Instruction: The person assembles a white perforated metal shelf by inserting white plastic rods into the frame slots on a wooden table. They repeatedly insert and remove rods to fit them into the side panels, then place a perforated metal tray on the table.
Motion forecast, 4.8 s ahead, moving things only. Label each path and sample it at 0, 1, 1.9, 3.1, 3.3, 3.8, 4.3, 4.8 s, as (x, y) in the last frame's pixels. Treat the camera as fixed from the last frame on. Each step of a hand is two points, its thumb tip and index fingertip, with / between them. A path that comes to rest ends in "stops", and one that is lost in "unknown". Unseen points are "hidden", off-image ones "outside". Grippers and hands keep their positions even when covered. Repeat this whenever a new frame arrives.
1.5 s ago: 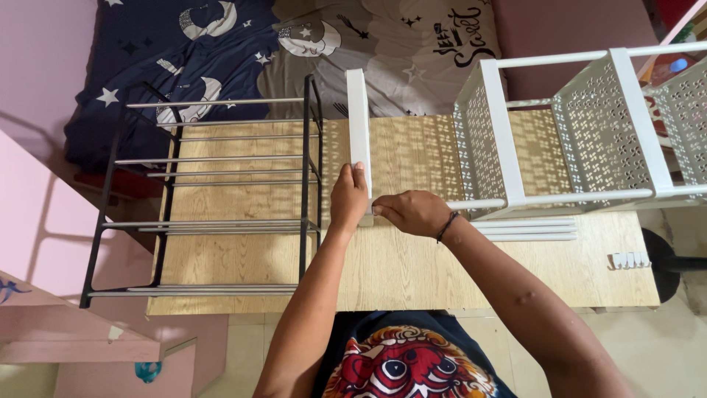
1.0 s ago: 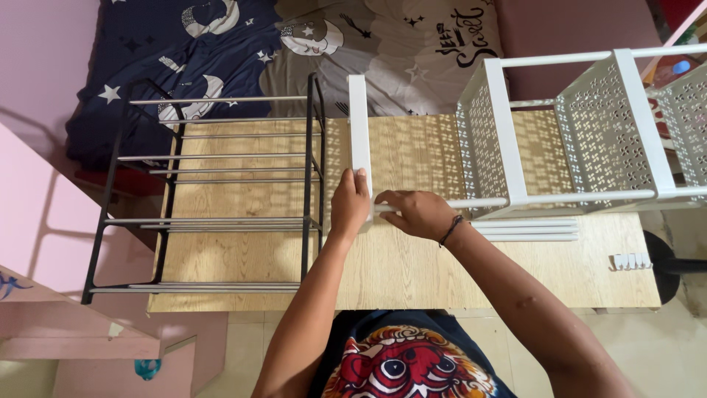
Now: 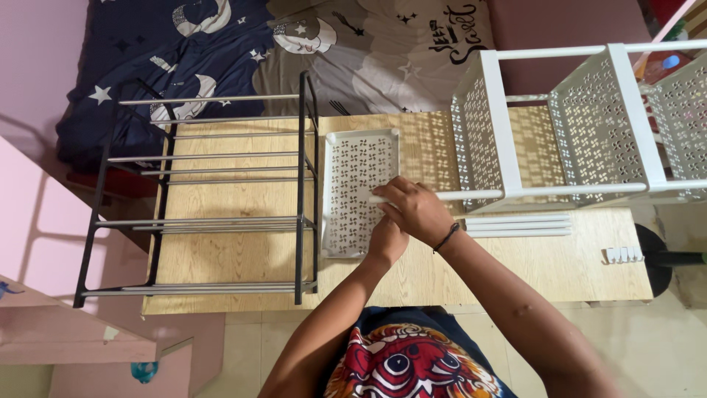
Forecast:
white plastic rod: (437, 196) (443, 198) (439, 213) (377, 238) (382, 235) (390, 236) (390, 216) (381, 191)
left hand: (404, 222)/(401, 219) (440, 206)/(431, 189) (463, 215)/(447, 214) (397, 236)/(407, 218) (396, 231)/(406, 213) (396, 214)/(393, 194) (391, 210)/(382, 203) (386, 193)/(379, 198)
right hand: (383, 208)/(377, 193) (496, 166)/(513, 137) (506, 171)/(509, 167) (498, 177)/(515, 156) (491, 187)/(509, 162) (404, 244)/(411, 222) (382, 241)/(388, 223) (387, 241)/(402, 207)

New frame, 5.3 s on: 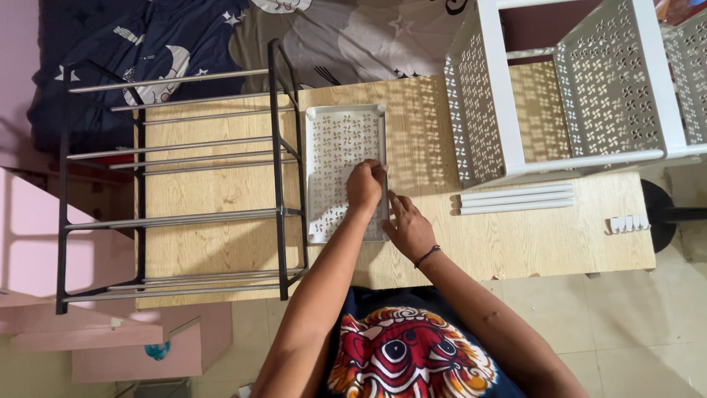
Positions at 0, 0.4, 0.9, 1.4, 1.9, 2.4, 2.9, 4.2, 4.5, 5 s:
white plastic rod: (516, 207) (516, 207) (516, 207) (516, 207) (551, 206) (551, 216) (522, 239) (377, 165) stops
left hand: (385, 165)/(379, 165) (385, 169)/(379, 167) (383, 204)/(382, 202) (446, 232)/(445, 225) (486, 217)/(488, 210) (482, 221)/(485, 213) (459, 248)/(458, 241) (374, 201)/(370, 193) (377, 200)/(369, 185) (374, 200)/(370, 185)
right hand: (384, 223)/(392, 190) (389, 218)/(394, 188) (410, 229)/(414, 207) (486, 229)/(487, 219) (543, 216)/(540, 205) (541, 216)/(539, 207) (523, 231)/(516, 222) (387, 192)/(373, 173) (380, 196)/(374, 175) (379, 197)/(374, 178)

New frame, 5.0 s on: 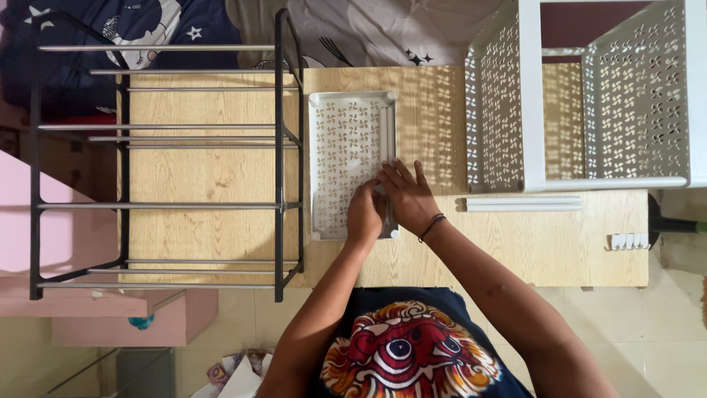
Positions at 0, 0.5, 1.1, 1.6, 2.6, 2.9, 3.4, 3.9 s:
white plastic rod: (524, 208) (524, 208) (524, 208) (526, 204) (490, 247) (445, 253) (379, 177) (375, 169)
left hand: (379, 196)/(376, 179) (385, 204)/(381, 189) (474, 231)/(477, 220) (501, 225)/(510, 209) (468, 257)/(469, 251) (423, 269)/(421, 259) (372, 214)/(368, 207) (372, 192)/(368, 181)
right hand: (385, 195)/(382, 173) (414, 213)/(401, 190) (512, 222)/(511, 210) (558, 216)/(556, 205) (525, 249)/(520, 239) (482, 252)/(473, 237) (403, 215)/(378, 190) (384, 194)/(374, 171)

